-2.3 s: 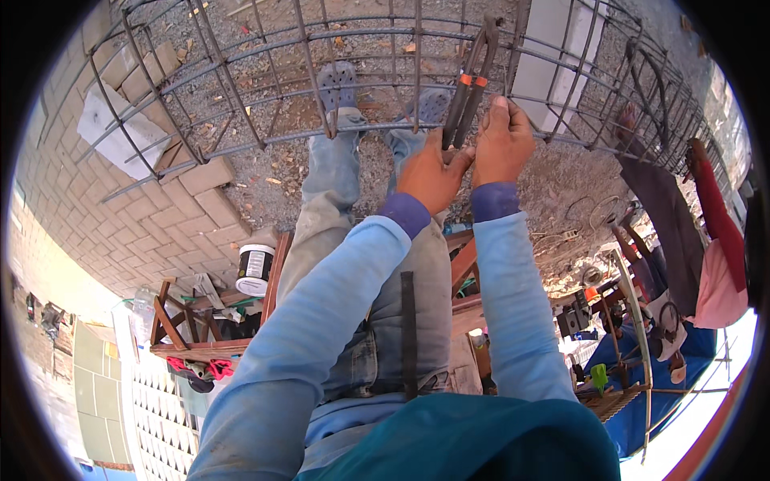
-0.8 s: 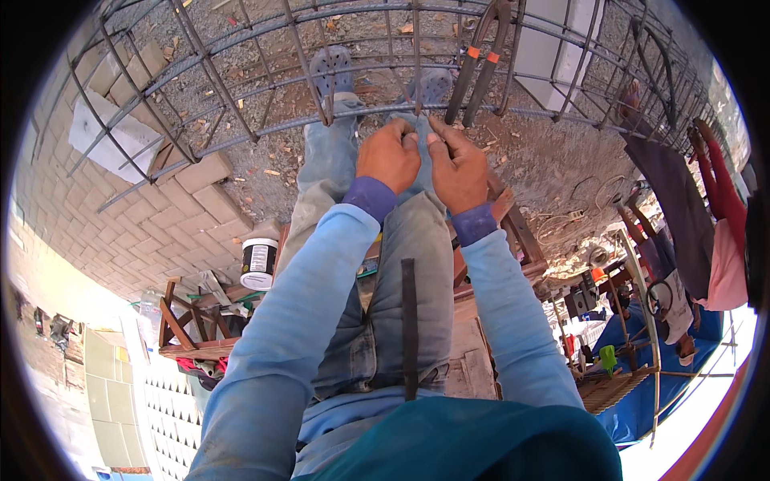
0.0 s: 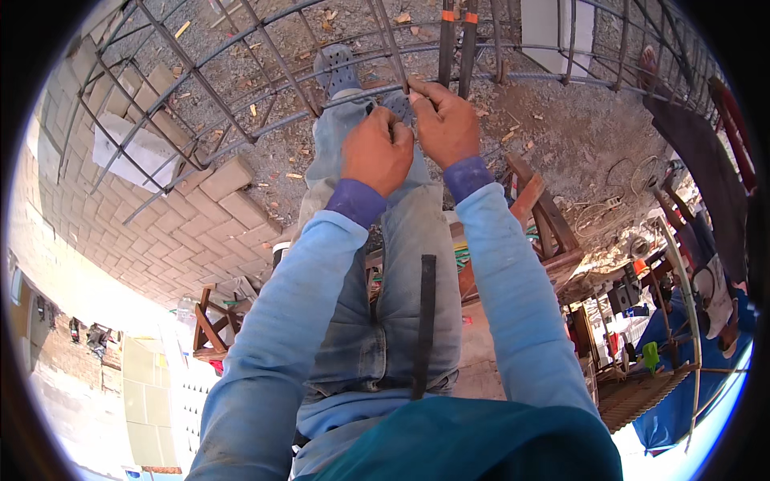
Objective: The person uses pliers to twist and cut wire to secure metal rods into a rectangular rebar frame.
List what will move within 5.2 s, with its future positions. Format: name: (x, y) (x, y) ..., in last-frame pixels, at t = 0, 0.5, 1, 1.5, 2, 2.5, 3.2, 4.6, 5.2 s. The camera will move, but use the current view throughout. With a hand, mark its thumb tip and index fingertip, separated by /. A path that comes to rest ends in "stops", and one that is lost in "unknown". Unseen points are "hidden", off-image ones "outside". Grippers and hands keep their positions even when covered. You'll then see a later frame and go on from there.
black pliers with orange bands: (458, 19) (458, 19) (458, 19) (458, 19) (458, 19) (458, 19) (458, 19) (449, 34) (474, 190)
thin strand of tie wire: (392, 103) (399, 82) (397, 89) (398, 90) (395, 92) (394, 91) (399, 113) (402, 96) (401, 95)
left hand: (401, 122)/(395, 126) (391, 65)/(386, 58) (387, 71)/(383, 58) (384, 77)/(387, 77) (384, 82)/(389, 77) (384, 83)/(389, 81) (397, 122)/(393, 125) (406, 100)/(418, 99) (420, 97)/(405, 100)
right hand: (417, 93)/(415, 84) (415, 107)/(414, 92) (417, 117)/(416, 100) (413, 113)/(409, 99) (408, 114)/(406, 98) (392, 104)/(400, 103) (408, 109)/(414, 100) (438, 32)/(469, 14) (460, 205)/(456, 189)

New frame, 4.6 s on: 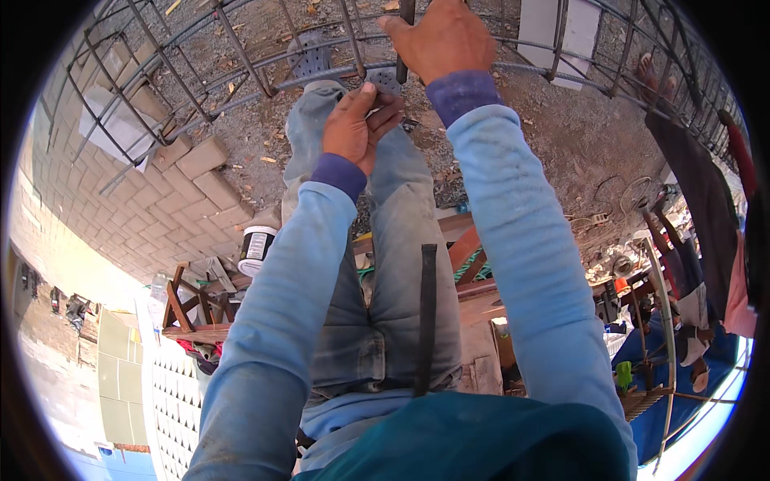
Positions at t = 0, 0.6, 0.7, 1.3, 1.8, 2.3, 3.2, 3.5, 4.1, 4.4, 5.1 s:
black pliers with orange bands: (415, 14) (432, 186) (421, 189) (385, 154) (390, 153) (392, 161) (390, 122) (377, 161) (385, 152) (381, 162) (356, 176)
left hand: (367, 85)/(384, 86) (384, 84)/(372, 86) (385, 95)/(370, 92) (414, 110)/(406, 117) (398, 89)/(386, 110) (411, 94)/(393, 111) (406, 86)/(395, 93) (390, 113)/(398, 126) (394, 95)/(410, 104) (390, 90)/(389, 111) (375, 109)/(359, 129)
right hand: (404, 13)/outside (414, 201)/(413, 183) (406, 204)/(410, 183) (377, 168)/(399, 128) (369, 169)/(379, 177) (382, 190)/(402, 183) (385, 131)/(389, 119) (393, 194)/(379, 205) (400, 182)/(370, 180) (403, 176)/(371, 190) (345, 210)/(358, 188)

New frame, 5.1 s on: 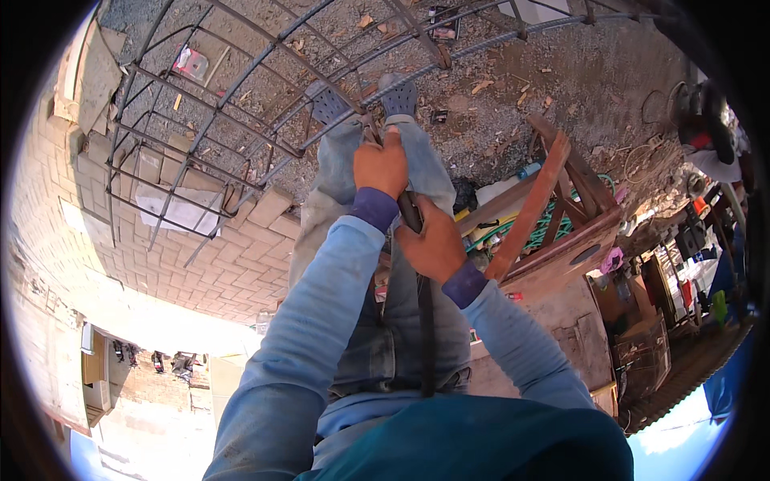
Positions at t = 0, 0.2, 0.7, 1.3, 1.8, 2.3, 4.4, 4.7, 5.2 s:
black pliers with orange bands: (401, 192) (409, 176) (410, 147) (403, 136) (407, 133) (401, 181) (236, 405) (205, 400) (130, 391)
thin strand of tie wire: hidden hidden hidden hidden hidden hidden (233, 408) (207, 413) (136, 399)
left hand: (394, 132)/(389, 152) (397, 115)/(407, 136) (389, 101)/(398, 124) (384, 98)/(396, 119) (395, 97)/(403, 114) (387, 131)/(410, 145) (238, 411)/(241, 409) (212, 416)/(214, 413) (143, 403)/(143, 398)
right hand: (397, 227)/(404, 204) (434, 213)/(401, 207) (416, 168)/(423, 149) (405, 148)/(410, 136) (413, 139)/(414, 126) (399, 217)/(407, 227) (252, 415)/(234, 405) (217, 406)/(200, 399) (138, 391)/(128, 390)

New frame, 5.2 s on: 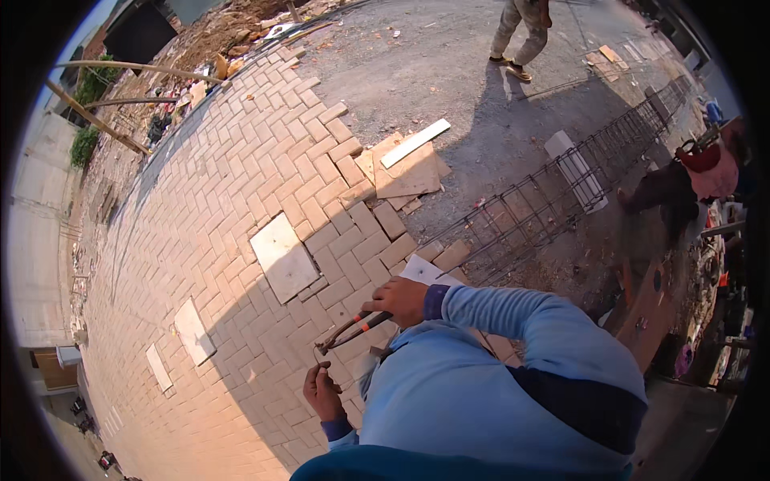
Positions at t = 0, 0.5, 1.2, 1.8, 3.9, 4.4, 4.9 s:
black pliers with orange bands: (360, 322) (295, 251) (372, 105) (447, 120) (587, 126) (587, 121) hidden
thin strand of tie wire: (318, 360) (263, 235) (269, 143) outside hidden (620, 13) hidden
left hand: (327, 373)/(334, 368) (257, 241)/(265, 244) (265, 148)/(270, 150) outside unknown
right hand: (396, 320)/(370, 312) (327, 273)/(316, 257) (356, 121)/(367, 103) (424, 120)/(429, 125) (580, 121)/(578, 124) (582, 114)/(580, 116) (530, 99)/(530, 103)

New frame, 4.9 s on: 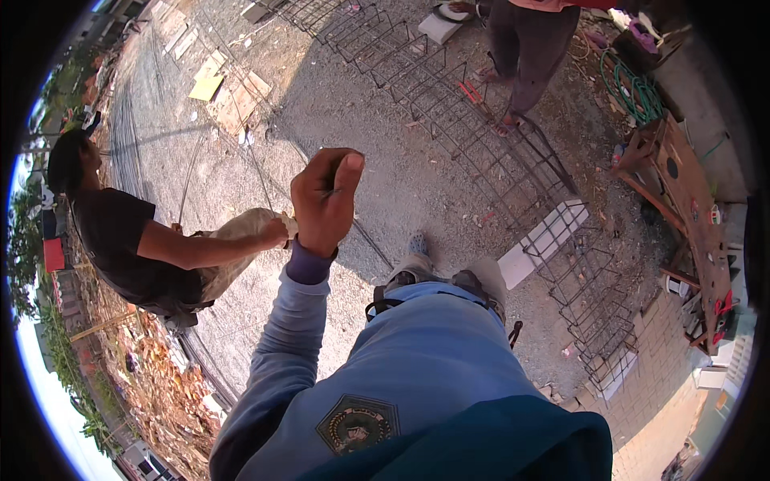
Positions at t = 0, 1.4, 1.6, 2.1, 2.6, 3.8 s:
black pliers with orange bands: hidden (487, 314) (461, 304) (400, 276) (465, 313) (541, 216)
thin strand of tie wire: hidden (442, 155) (458, 121) (464, 127) (470, 134) hidden
left hand: (349, 166)/(352, 166) (447, 163)/(436, 156) (459, 129)/(451, 122) (462, 135)/(456, 127) (470, 129)/(462, 138) (466, 135)/(463, 135)
right hand: (495, 348)/(499, 345) (471, 316)/(470, 317) (447, 304)/(443, 306) (391, 267)/(383, 271) (464, 310)/(446, 319) (538, 228)/(549, 221)

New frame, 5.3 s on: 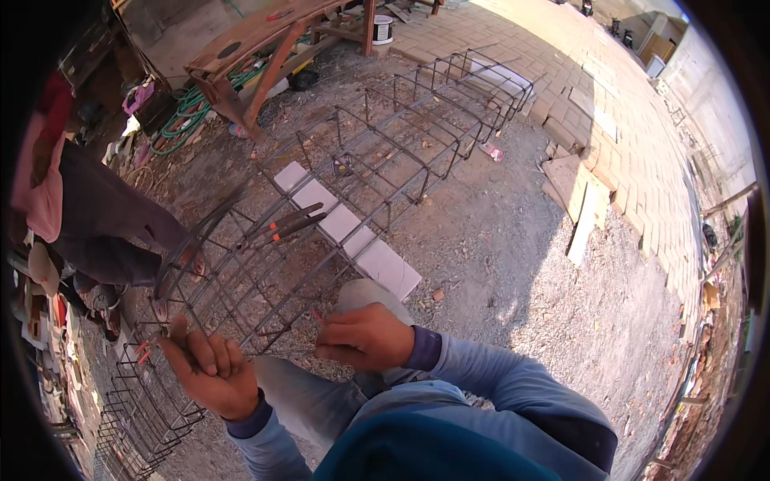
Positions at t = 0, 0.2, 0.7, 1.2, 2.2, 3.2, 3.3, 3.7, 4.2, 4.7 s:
thin strand of tie wire: (259, 337) (263, 331) (311, 359) (311, 343) (313, 365) (316, 281) (311, 283) (306, 290) (295, 287) (296, 286)
left hand: (157, 348)/(172, 313) (160, 349)/(171, 310) (235, 337)/(260, 305) (241, 339)/(265, 312) (224, 347)/(238, 314) (328, 295)/(318, 291) (322, 294)/(318, 296) (311, 293)/(317, 305) (286, 294)/(285, 291) (287, 284)/(282, 278)
right hand: (326, 349)/(327, 342) (349, 328)/(350, 321) (349, 375)/(349, 366) (351, 355)/(345, 350) (357, 369)/(351, 375) (320, 259)/(322, 258) (313, 265)/(315, 265) (306, 275)/(305, 267) (306, 278)/(306, 272) (298, 292)/(305, 286)

